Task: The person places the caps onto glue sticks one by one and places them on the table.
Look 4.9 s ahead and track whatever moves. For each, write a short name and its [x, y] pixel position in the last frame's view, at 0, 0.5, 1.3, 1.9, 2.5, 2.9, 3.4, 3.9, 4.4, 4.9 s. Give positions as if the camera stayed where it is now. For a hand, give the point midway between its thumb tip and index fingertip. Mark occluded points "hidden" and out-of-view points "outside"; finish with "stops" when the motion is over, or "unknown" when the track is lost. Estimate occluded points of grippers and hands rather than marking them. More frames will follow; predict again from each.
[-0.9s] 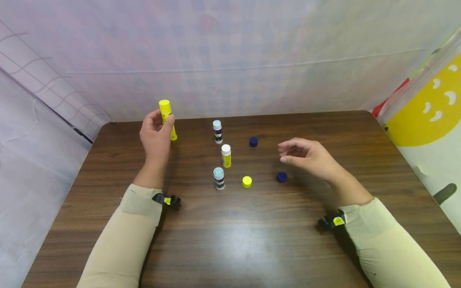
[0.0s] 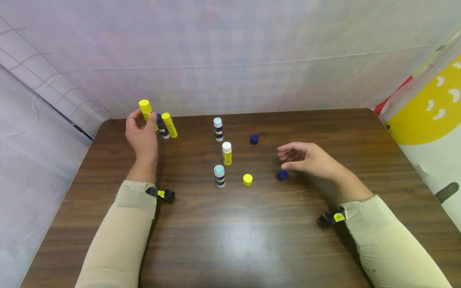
yellow glue stick: [148, 114] [146, 117] [149, 124] [151, 125] stops
left hand: [159, 112] [156, 116] [158, 121] [160, 123] [162, 124] [161, 124] [158, 122] [156, 122] [166, 121] [179, 120]
right hand: [285, 158] [285, 165] [286, 174] [286, 176] [285, 176] [285, 176] [285, 173] [285, 171] [284, 170] [285, 167]

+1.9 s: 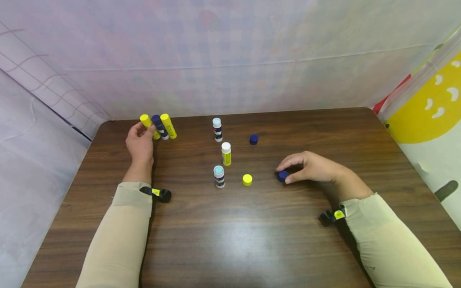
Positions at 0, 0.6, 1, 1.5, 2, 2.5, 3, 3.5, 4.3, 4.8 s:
dark blue cap: [282, 175] [282, 175] [282, 175] [282, 172] [282, 171] [283, 170] [282, 167] [282, 164] [283, 159] [283, 158]
left hand: [159, 124] [161, 125] [160, 125] [157, 123] [155, 123] [164, 121] [178, 121] [193, 124] [214, 144] [223, 158]
right hand: [286, 176] [284, 176] [284, 176] [284, 172] [284, 171] [284, 170] [284, 167] [285, 163] [286, 158] [286, 156]

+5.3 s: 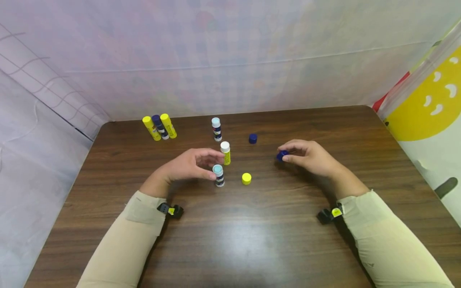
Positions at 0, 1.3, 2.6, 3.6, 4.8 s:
dark blue cap: [282, 155] [283, 154] [282, 153] [278, 153] [273, 157]
left hand: [227, 166] [228, 175] [229, 173] [229, 173] [233, 170]

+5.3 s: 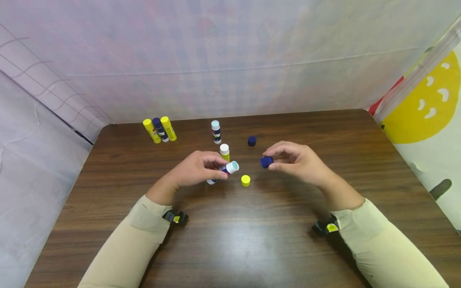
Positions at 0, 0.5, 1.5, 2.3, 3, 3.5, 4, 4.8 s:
dark blue glue stick: [223, 171] [226, 174] [233, 179] [234, 181] [235, 182] [236, 183] [236, 182] [234, 178]
dark blue cap: [267, 162] [262, 166] [255, 173] [252, 177] [250, 179] [249, 181] [249, 180] [248, 174]
left hand: [235, 171] [238, 174] [244, 180] [246, 182] [247, 183] [248, 184] [248, 184] [248, 180]
right hand: [274, 161] [270, 166] [263, 175] [260, 179] [258, 180] [256, 182] [255, 180] [256, 175]

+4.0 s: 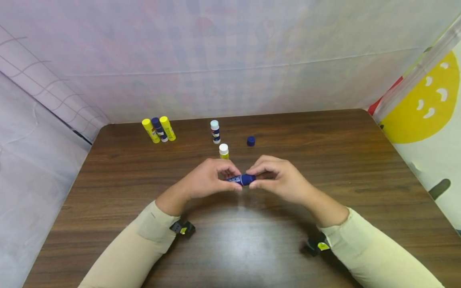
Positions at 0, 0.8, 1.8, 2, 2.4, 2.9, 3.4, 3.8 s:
dark blue glue stick: [235, 182] [234, 177] [230, 167] [227, 165] [221, 152] [208, 142] [200, 136] [191, 133]
dark blue cap: [248, 180] [247, 174] [244, 163] [241, 160] [230, 143] [210, 127] [199, 123] [187, 121]
left hand: [247, 183] [248, 180] [244, 169] [242, 165] [234, 150] [218, 135] [207, 131] [198, 127]
right hand: [255, 180] [255, 175] [257, 168] [256, 168] [254, 169] [252, 171] stops

